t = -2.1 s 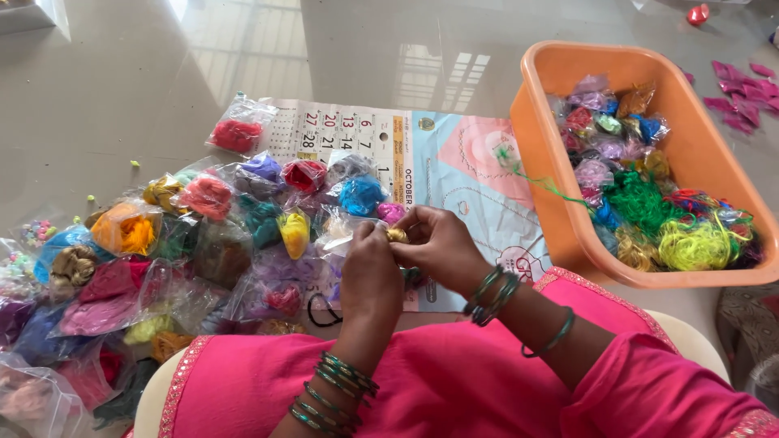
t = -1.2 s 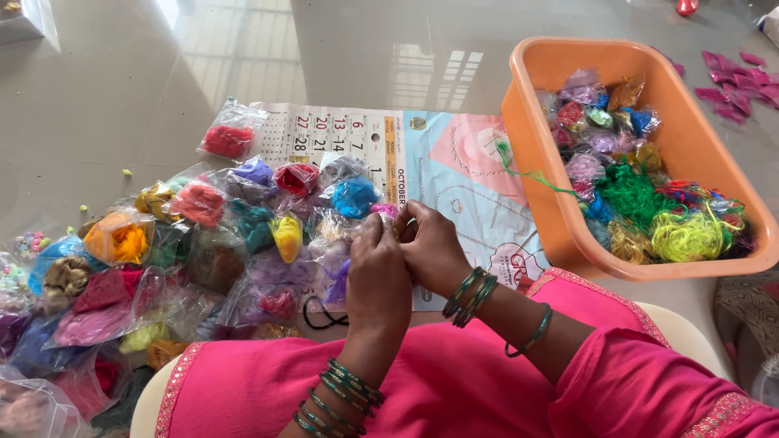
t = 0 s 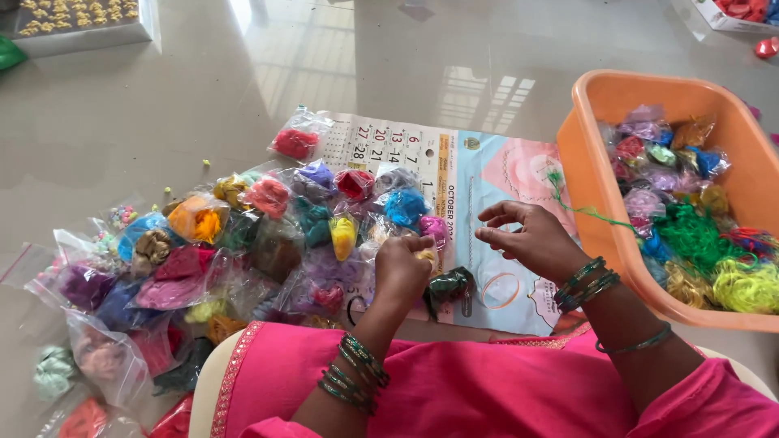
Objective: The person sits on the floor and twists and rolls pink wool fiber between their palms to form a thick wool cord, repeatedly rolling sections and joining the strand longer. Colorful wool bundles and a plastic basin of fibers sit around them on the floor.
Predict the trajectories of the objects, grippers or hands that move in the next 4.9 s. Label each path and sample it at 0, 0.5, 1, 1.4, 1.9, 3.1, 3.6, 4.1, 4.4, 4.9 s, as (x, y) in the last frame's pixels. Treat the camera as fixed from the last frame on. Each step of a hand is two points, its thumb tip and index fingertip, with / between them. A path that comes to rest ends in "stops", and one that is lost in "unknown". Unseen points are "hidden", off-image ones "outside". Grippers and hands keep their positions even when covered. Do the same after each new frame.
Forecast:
paper wall calendar: (448, 219) (448, 219) (448, 219) (448, 219) (448, 219) (401, 204) (438, 221) (444, 223) stops
pile of bagged colorful fiber bundles: (243, 262) (243, 262) (243, 262) (249, 263) (217, 246) (220, 238) (215, 243) (203, 243) (188, 246) (179, 243)
small bag of pale gold fiber: (422, 252) (360, 214) (370, 210) (370, 210) (316, 190) (310, 185) (305, 178) (290, 178) (267, 179) (254, 181)
bag of dark red fiber: (354, 185) (354, 185) (354, 185) (354, 185) (308, 162) (338, 146) stops
bag of dark green fiber: (449, 288) (449, 288) (440, 298) (403, 282) (360, 263) hidden hidden hidden hidden (305, 244)
left hand: (435, 254)/(437, 239) (371, 244)/(363, 229) (260, 238)/(200, 222) (266, 306)/(174, 267) (226, 287)/(144, 258) (387, 207)/(389, 181) (362, 202)/(358, 175) (333, 212)/(334, 185) (311, 215)/(307, 193) (362, 203)/(363, 183)
right hand: (481, 236)/(481, 225) (466, 260)/(466, 249) (435, 332)/(445, 235) (409, 300)/(410, 210) (358, 275)/(343, 197) (518, 245)/(517, 219) (569, 260)/(578, 240) (580, 261)/(585, 236) (566, 274)/(569, 273) (562, 273)/(565, 272)

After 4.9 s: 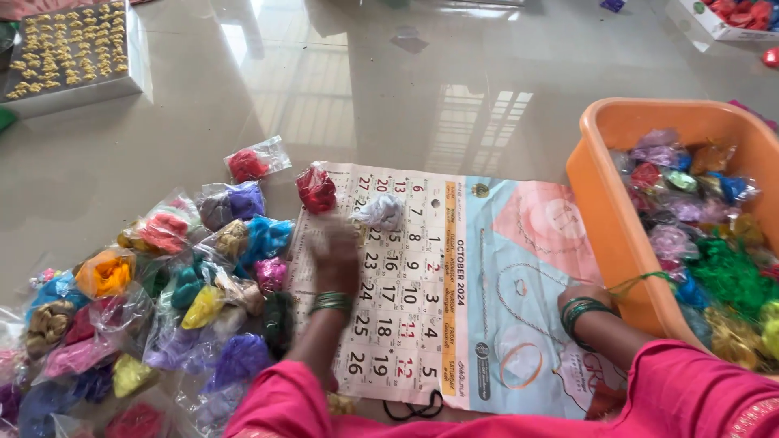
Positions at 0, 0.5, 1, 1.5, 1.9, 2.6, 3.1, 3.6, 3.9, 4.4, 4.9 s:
pile of bagged colorful fiber bundles: (152, 310) (152, 310) (152, 310) (152, 310) (152, 310) (135, 301) (156, 282) (173, 273) (163, 292) stops
small bag of pale gold fiber: (229, 238) (229, 238) (229, 238) (229, 238) (229, 238) (205, 240) (198, 254) stops
bag of dark red fiber: (316, 190) (285, 191) (240, 202) stops
bag of silver-white fiber: (380, 213) (380, 213) (380, 213) (380, 213) (380, 213) (380, 213) (278, 211) (270, 232) stops
bag of dark green fiber: (278, 322) (278, 322) (278, 322) (278, 322) (278, 322) hidden hidden (241, 327) (249, 342) stops
light pink fiber strand: (671, 242) (671, 242) (671, 242) (671, 242) (671, 242) (671, 242) (671, 242) (671, 242) (671, 242) (671, 242) (658, 227)
small clear zip bag: (671, 242) (671, 242) (671, 242) (671, 242) (671, 242) (671, 242) (671, 242) (671, 242) (671, 242) (671, 242) (658, 227)
left hand: (341, 251)/(342, 228) (338, 196)/(321, 170) (361, 321)/(352, 272) (281, 381)/(277, 377) (321, 414)/(329, 400) (276, 291)/(273, 257) (300, 240)/(291, 221) (265, 385)/(273, 322) (359, 384)/(348, 295) (426, 327)/(409, 302) (428, 297)/(422, 283)
right hand: (572, 310)/(575, 307) (576, 311)/(578, 307) (576, 303)/(573, 298) (583, 309)/(579, 302) (579, 305)/(576, 301) (575, 311)/(574, 308) (576, 315)/(576, 310) (571, 310)/(569, 302) (575, 263)/(582, 270) (658, 243)/(669, 219) (647, 225)/(660, 213)

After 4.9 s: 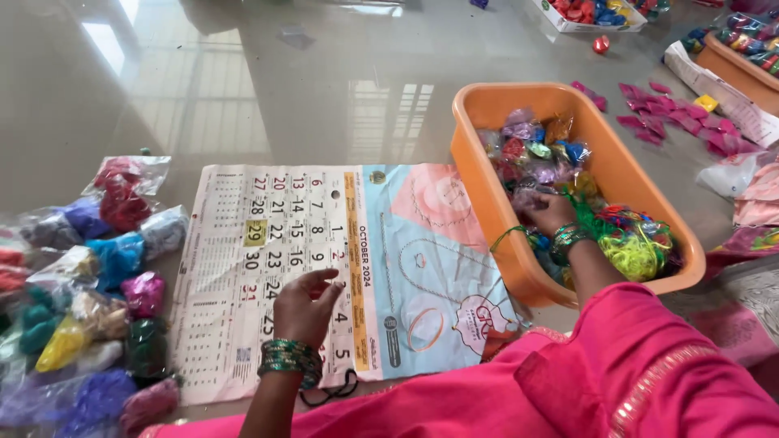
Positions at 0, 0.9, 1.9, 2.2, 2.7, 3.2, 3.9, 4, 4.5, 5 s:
light pink fiber strand: (528, 202) (361, 432) outside outside (558, 413) (569, 317) (499, 284) (470, 292) (464, 301) (541, 323)
small clear zip bag: (528, 202) (371, 432) outside outside (561, 404) (572, 309) (499, 274) (473, 285) (463, 296) (541, 317)
left hand: (338, 285)/(333, 274) (343, 363)/(358, 341) (303, 405)/(311, 390) (284, 419)/(297, 402) (261, 432)/(271, 410) (261, 416)/(264, 399) (174, 402)/(158, 410) (170, 401)/(153, 408) (157, 401)/(143, 405) (269, 319)/(256, 307)
right hand: (525, 202)/(534, 191) (426, 384)/(412, 359) (644, 403)/(646, 383) (631, 389)/(627, 368) (576, 354)/(581, 344) (601, 298)/(609, 288) (517, 247)/(517, 243) (488, 253)/(489, 250) (470, 276)/(481, 286) (544, 302)/(557, 309)

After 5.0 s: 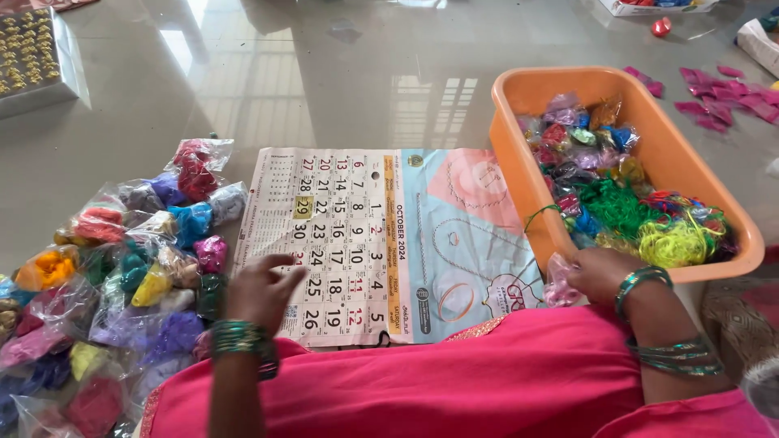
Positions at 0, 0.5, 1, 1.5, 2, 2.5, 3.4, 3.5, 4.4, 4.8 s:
light pink fiber strand: (561, 286) (381, 244) (362, 235) (382, 257) (377, 241) (373, 260) (386, 263) (380, 267) (375, 263) (368, 270)
small clear zip bag: (561, 280) (380, 239) (360, 234) (379, 252) (371, 245) (335, 276) hidden hidden hidden hidden
left hand: (301, 272)/(290, 263) (364, 279)/(370, 276) (347, 273)/(341, 266) (364, 276)/(369, 274) (340, 268)/(345, 271) (303, 268)/(307, 267) (361, 280)/(369, 268) (361, 275)/(370, 265) (365, 271)/(367, 264) (364, 270)/(371, 269)
right hand: (568, 270)/(582, 279) (414, 233)/(412, 231) (376, 239)/(370, 237) (399, 219)/(392, 220) (420, 202)/(418, 205) (405, 224)/(401, 227) (419, 217)/(416, 216) (415, 223)/(412, 211) (384, 249)/(374, 240) (375, 255)/(361, 245)

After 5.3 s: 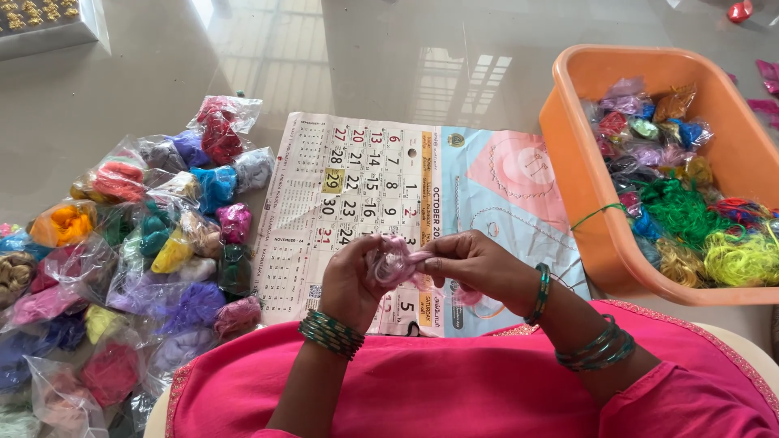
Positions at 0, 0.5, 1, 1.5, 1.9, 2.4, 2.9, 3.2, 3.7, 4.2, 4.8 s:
light pink fiber strand: (396, 262) (419, 222) (414, 258) (407, 254) (405, 254) (399, 259) (405, 255) (410, 259) (398, 253) (410, 242) (403, 215)
left hand: (369, 237)/(387, 239) (373, 238)/(381, 241) (422, 271)/(410, 238) (390, 243)/(398, 242) (386, 238)/(396, 243) (411, 255)/(406, 255) (395, 248)/(394, 253) (393, 250)/(394, 246) (378, 237)/(386, 236) (383, 248)/(382, 239) (343, 222)/(351, 232)
right hand: (429, 263)/(413, 264) (455, 216)/(440, 219) (435, 230)/(422, 248) (443, 227)/(428, 219) (432, 238)/(421, 224) (438, 242)/(430, 236) (421, 240)/(410, 244) (423, 235)/(411, 243) (409, 240)/(406, 236) (434, 223)/(425, 224) (456, 208)/(447, 208)

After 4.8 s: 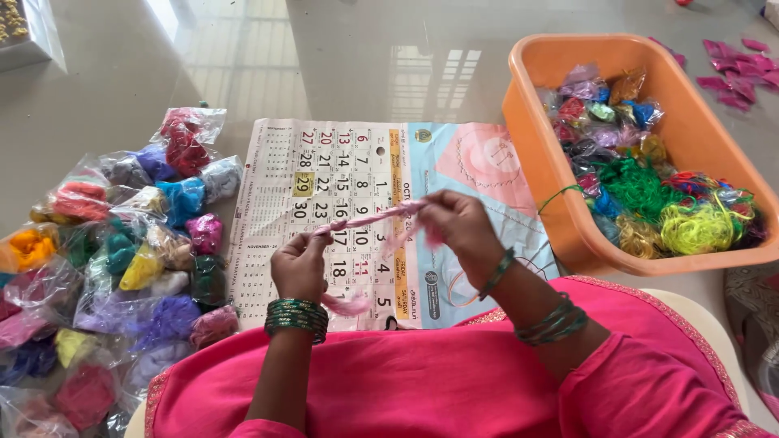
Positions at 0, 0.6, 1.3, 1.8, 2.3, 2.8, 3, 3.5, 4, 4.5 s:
light pink fiber strand: (375, 218) (381, 246) (375, 237) (397, 230) (390, 245) (393, 259) (368, 255) (358, 252) (378, 256) (388, 261)
left hand: (317, 229)/(326, 238) (306, 234)/(319, 243) (310, 240)/(324, 249) (317, 259)/(330, 259) (305, 268)/(317, 266) (358, 264)/(373, 271) (334, 256)/(348, 261) (287, 262)/(285, 265) (335, 242)/(334, 206) (367, 240)/(390, 257)
right hand: (424, 207)/(416, 207) (499, 212)/(491, 210) (420, 257)/(413, 264) (466, 216)/(458, 218) (529, 206)/(515, 185) (402, 289)/(376, 236) (403, 284)/(394, 277) (427, 244)/(430, 248) (398, 256)/(399, 264) (412, 251)/(401, 250)

